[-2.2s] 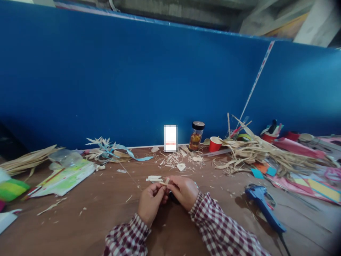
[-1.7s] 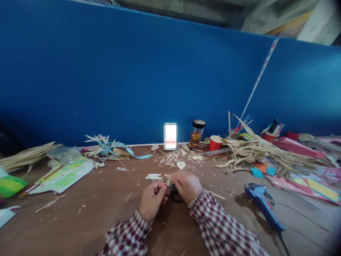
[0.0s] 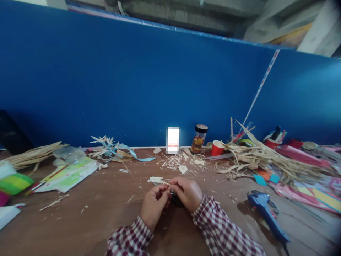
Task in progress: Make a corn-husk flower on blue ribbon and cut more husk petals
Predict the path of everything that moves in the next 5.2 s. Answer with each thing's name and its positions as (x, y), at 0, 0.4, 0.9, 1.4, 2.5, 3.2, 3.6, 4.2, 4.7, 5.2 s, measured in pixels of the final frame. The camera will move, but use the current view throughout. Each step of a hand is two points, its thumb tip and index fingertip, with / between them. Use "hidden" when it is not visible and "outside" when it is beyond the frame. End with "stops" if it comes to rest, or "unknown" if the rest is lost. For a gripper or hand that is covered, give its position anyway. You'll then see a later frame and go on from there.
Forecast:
thin wooden stick: (169, 184) (169, 186) (169, 187) (175, 175) (169, 180) (169, 186) (169, 187) (185, 170) (169, 186) (169, 188)
short corn-husk strip: (169, 186) (168, 184) (167, 186) (168, 185) (163, 181) (169, 185) (170, 183) (173, 186) (170, 187) (169, 189)
left hand: (171, 190)/(171, 190) (168, 186)/(168, 188) (169, 189)/(168, 192) (169, 188)/(165, 192) (165, 185)/(163, 181) (171, 188)/(167, 181) (171, 190)/(172, 196) stops
right hand: (172, 185)/(169, 184) (172, 186)/(168, 181) (172, 186)/(168, 188) (179, 178)/(175, 174) (174, 183)/(171, 180) (172, 187)/(168, 188) (172, 188)/(167, 181) (187, 171)/(182, 170) (171, 187)/(168, 190) (171, 187)/(170, 194)

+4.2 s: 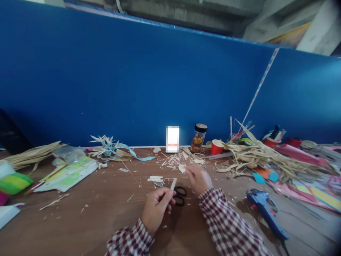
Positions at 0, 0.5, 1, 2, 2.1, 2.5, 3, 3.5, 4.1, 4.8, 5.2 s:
thin wooden stick: (185, 169) (169, 185) (169, 186) (170, 187) (170, 186) (187, 170) (187, 170) (188, 171) (187, 172) (171, 181) (171, 183)
short corn-husk strip: (173, 185) (170, 186) (170, 188) (170, 188) (170, 188) (177, 187) (137, 171) hidden hidden (140, 174) (140, 174)
short corn-husk strip: (155, 178) (155, 178) (155, 178) (155, 178) (155, 178) (155, 178) (155, 178) (155, 178) (159, 179) (171, 177) (172, 182)
left hand: (173, 190)/(175, 195) (171, 189)/(173, 194) (171, 189)/(173, 193) (171, 190)/(174, 195) (171, 190)/(174, 195) (171, 192)/(176, 191) (133, 176)/(136, 173) (146, 174)/(148, 174) (156, 176)/(157, 178) (173, 183)/(172, 184) (175, 185)/(174, 187)
right hand: (187, 170)/(183, 169) (171, 186)/(169, 188) (171, 186)/(170, 192) (172, 187)/(170, 190) (173, 186)/(170, 189) (188, 171)/(186, 173) (189, 171)/(187, 171) (190, 172)/(188, 172) (188, 173)/(187, 174) (175, 182)/(173, 171) (173, 183)/(170, 185)

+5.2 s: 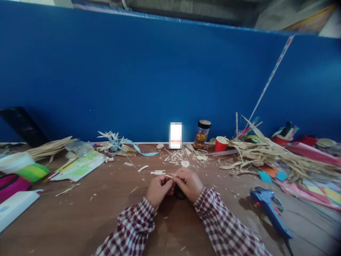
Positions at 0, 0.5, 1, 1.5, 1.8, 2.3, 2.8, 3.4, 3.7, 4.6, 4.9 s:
thin wooden stick: (172, 177) (172, 176) (173, 173) (172, 177) (172, 177) (179, 168) (172, 177) (180, 167) (177, 172) (173, 176) (172, 177)
short corn-husk strip: (173, 176) (172, 178) (169, 170) (173, 176) (172, 178) (169, 171) (172, 178) (176, 178) (169, 178) (171, 176) (173, 177)
right hand: (174, 177)/(171, 180) (176, 177)/(170, 176) (178, 174)/(175, 164) (174, 178)/(170, 177) (175, 177)/(169, 177) (182, 170)/(180, 162) (174, 177)/(168, 178) (181, 171)/(178, 165) (178, 176)/(174, 171) (175, 176)/(171, 178) (174, 178)/(172, 180)

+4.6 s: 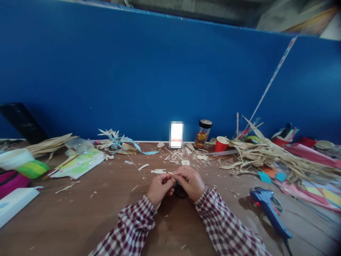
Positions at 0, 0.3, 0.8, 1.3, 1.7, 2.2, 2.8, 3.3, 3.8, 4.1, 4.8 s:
thin wooden stick: (174, 175) (172, 176) (181, 171) (176, 171) (173, 175) (175, 175) (173, 175) (178, 167) (172, 175) (176, 172) (176, 171)
short corn-husk strip: (172, 175) (174, 176) (179, 177) (168, 169) (173, 171) (174, 173) (173, 176) (168, 167) (173, 177) (176, 177) (173, 178)
left hand: (177, 179)/(176, 181) (176, 178)/(176, 182) (179, 181)/(179, 187) (170, 173)/(170, 173) (173, 177)/(174, 178) (175, 176)/(176, 178) (175, 178)/(176, 184) (169, 172)/(171, 174) (176, 179)/(177, 184) (178, 180)/(178, 187) (175, 180)/(176, 185)
right hand: (176, 175)/(172, 177) (175, 177)/(173, 179) (183, 170)/(180, 171) (180, 173)/(175, 168) (176, 176)/(175, 164) (178, 174)/(176, 176) (175, 176)/(170, 177) (182, 169)/(180, 161) (176, 176)/(172, 176) (181, 171)/(178, 173) (180, 173)/(176, 169)

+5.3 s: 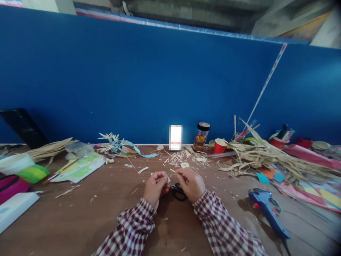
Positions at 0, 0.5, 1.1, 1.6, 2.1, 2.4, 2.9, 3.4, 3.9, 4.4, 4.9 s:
thin wooden stick: (175, 172) (174, 175) (173, 178) (174, 174) (172, 178) (192, 165) (192, 166) (191, 167) (190, 167) (180, 166) (176, 171)
short corn-husk strip: (166, 175) (172, 176) (174, 177) (169, 171) (173, 179) (181, 178) (143, 168) stops
short corn-husk strip: (160, 173) (160, 173) (160, 173) (160, 173) (160, 173) (160, 173) (160, 173) (160, 173) (159, 173) (170, 167) (171, 171)
left hand: (170, 175)/(166, 176) (174, 179)/(172, 174) (175, 181)/(175, 187) (171, 176)/(172, 179) (175, 180)/(174, 188) (175, 181)/(177, 186) (139, 164)/(140, 167) (156, 170)/(157, 172) (156, 171)/(159, 172) (172, 170)/(172, 172) (173, 175)/(173, 176)
right hand: (179, 174)/(175, 173) (176, 176)/(173, 177) (175, 177)/(173, 179) (178, 174)/(177, 165) (176, 177)/(174, 180) (193, 167)/(191, 168) (193, 167)/(191, 167) (192, 168)/(190, 168) (191, 168)/(190, 168) (186, 168)/(181, 166) (180, 173)/(177, 171)

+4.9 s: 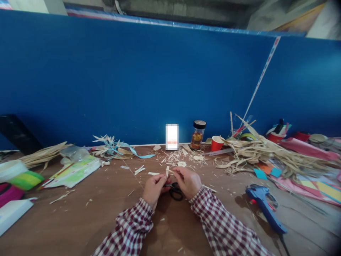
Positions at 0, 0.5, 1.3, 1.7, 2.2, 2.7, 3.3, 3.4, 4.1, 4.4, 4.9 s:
thin wooden stick: (172, 171) (172, 173) (172, 173) (169, 176) (178, 170) (170, 177) (185, 164) (184, 163) (169, 176) (171, 175) (167, 178)
short corn-husk strip: (167, 171) (173, 180) (173, 179) (172, 173) (177, 177) (171, 175) (175, 175) (171, 172) (171, 179) (172, 178) (169, 173)
left hand: (169, 175)/(169, 176) (174, 181)/(175, 180) (174, 180)/(174, 181) (172, 179)/(173, 182) (176, 181)/(176, 183) (171, 179)/(173, 182) (174, 180)/(175, 181) (171, 178)/(172, 179) (173, 180)/(174, 182) (175, 180)/(175, 184) (170, 177)/(170, 176)
right hand: (176, 173)/(173, 171) (175, 173)/(175, 176) (174, 174)/(175, 177) (173, 176)/(172, 177) (182, 169)/(181, 171) (172, 177)/(170, 177) (186, 166)/(182, 165) (185, 165)/(181, 162) (173, 176)/(171, 178) (177, 174)/(173, 175) (171, 179)/(169, 169)

